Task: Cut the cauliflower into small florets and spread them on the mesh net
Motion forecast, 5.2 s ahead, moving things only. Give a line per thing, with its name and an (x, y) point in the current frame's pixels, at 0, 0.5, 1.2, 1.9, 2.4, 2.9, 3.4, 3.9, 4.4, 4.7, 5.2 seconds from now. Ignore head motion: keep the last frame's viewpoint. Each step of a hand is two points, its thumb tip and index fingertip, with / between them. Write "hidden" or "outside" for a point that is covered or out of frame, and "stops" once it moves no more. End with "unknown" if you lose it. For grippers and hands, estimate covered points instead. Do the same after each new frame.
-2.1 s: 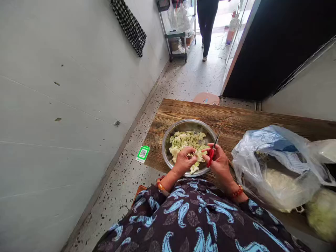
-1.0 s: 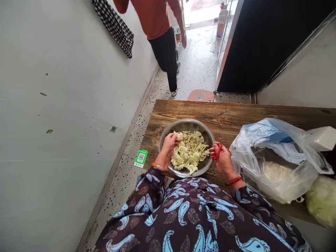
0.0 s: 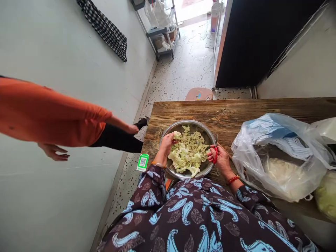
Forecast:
left hand: (175, 132)/(177, 135) (182, 130)/(184, 133) (187, 138)/(186, 137) (204, 149)/(205, 144) (197, 145)/(195, 141) (197, 140)/(196, 134) (210, 159)/(213, 153) (199, 144)/(199, 143) (204, 154)/(204, 148) (201, 164)/(201, 161) (199, 147)/(196, 150)

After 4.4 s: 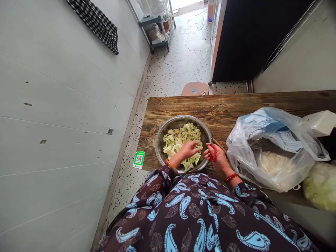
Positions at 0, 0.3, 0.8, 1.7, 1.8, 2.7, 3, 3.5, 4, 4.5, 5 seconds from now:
red-handled scissors: (213, 150) (213, 151) (213, 151) (212, 151) (212, 151) (211, 147) (211, 149) (213, 149) (209, 150) (206, 173) (203, 169)
long-stemmed cauliflower floret: hidden hidden hidden hidden hidden (194, 148) (196, 146) (199, 143) (191, 143) (180, 142) (180, 145)
left hand: (200, 150)/(199, 144) (197, 160)/(196, 157) (194, 144)/(191, 146) (197, 157)/(200, 154) (197, 155)/(200, 153) (193, 150)/(193, 146) (193, 144)/(194, 141) (199, 146)/(197, 138) (192, 147)/(190, 136) (183, 148)/(179, 136) (186, 153)/(182, 138)
right hand: (208, 146)/(207, 145) (208, 146)/(207, 145) (208, 146)/(207, 146) (208, 147)/(206, 146) (207, 147)/(206, 146) (203, 149)/(206, 141) (204, 149)/(205, 143) (205, 148)/(208, 142) (198, 152)/(202, 142) (197, 171)/(194, 159) (196, 173)/(194, 159)

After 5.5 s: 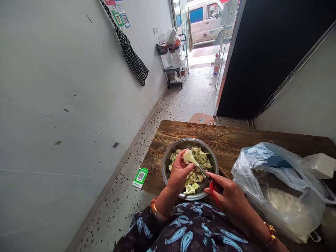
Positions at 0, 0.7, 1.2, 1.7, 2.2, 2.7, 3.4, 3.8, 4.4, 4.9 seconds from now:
red-handled scissors: (210, 183) (212, 181) (214, 179) (216, 181) (216, 182) (217, 184) (220, 190) stops
long-stemmed cauliflower floret: (189, 157) (188, 157) (191, 157) (193, 157) (194, 159) (195, 160) (197, 161) stops
left hand: (196, 164)/(189, 151) (196, 164)/(189, 151) (199, 165)/(191, 151) (202, 165)/(193, 151) (203, 167)/(194, 153) (198, 164)/(195, 155) (201, 166)/(196, 157) stops
right hand: (207, 189)/(204, 174) (209, 186)/(205, 173) (211, 184)/(206, 171) (211, 184)/(207, 175) (212, 186)/(209, 181) (213, 187)/(210, 179) (212, 190)/(207, 183) (214, 192)/(210, 184) (211, 190)/(206, 184) (210, 191)/(207, 184)

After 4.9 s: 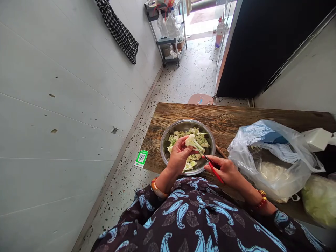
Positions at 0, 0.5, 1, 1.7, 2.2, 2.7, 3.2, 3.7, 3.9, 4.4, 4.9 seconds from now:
red-handled scissors: (212, 167) (212, 166) (209, 150) (202, 152) (213, 147) (206, 148) (212, 148) (215, 150) stops
long-stemmed cauliflower floret: (192, 141) (193, 143) (195, 145) (194, 146) (188, 148) (181, 149) (181, 151) hidden hidden hidden hidden
small cauliflower piece: hidden hidden hidden hidden (205, 141) (198, 146) hidden hidden hidden hidden hidden
left hand: (196, 146)/(192, 138) (196, 147)/(193, 138) (198, 149)/(194, 144) (199, 153)/(195, 146) (194, 154)/(191, 146) (182, 146)/(182, 145) (184, 148)/(183, 147) (187, 141)/(189, 140) (193, 144)/(195, 142) (199, 154)/(201, 155) (195, 151)/(196, 145)
right hand: (204, 167)/(201, 161) (205, 167)/(203, 164) (200, 154)/(203, 143) (199, 153)/(199, 144) (205, 149)/(207, 140) (199, 150)/(200, 143) (206, 145)/(209, 142) (211, 145)/(210, 145) stops

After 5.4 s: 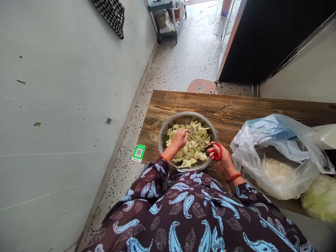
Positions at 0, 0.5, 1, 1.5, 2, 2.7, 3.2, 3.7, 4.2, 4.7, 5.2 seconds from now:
cauliflower floret: hidden hidden (179, 135) (179, 132) (187, 135) hidden hidden hidden hidden hidden hidden
left hand: (187, 137)/(190, 134) (192, 145)/(195, 139) (179, 137)/(179, 136) (180, 131)/(179, 129) (187, 130)/(187, 128) (173, 126)/(172, 122) (179, 136)/(176, 126) (187, 127)/(189, 121) (181, 130)/(182, 123) (185, 128)/(184, 128) (184, 124)/(184, 127)

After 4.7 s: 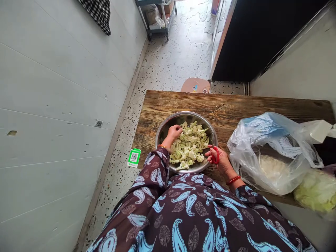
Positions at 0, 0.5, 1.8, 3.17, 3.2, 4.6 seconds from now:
left hand: (182, 130)/(181, 130) (181, 126)/(181, 129) (192, 138)/(185, 138) unknown

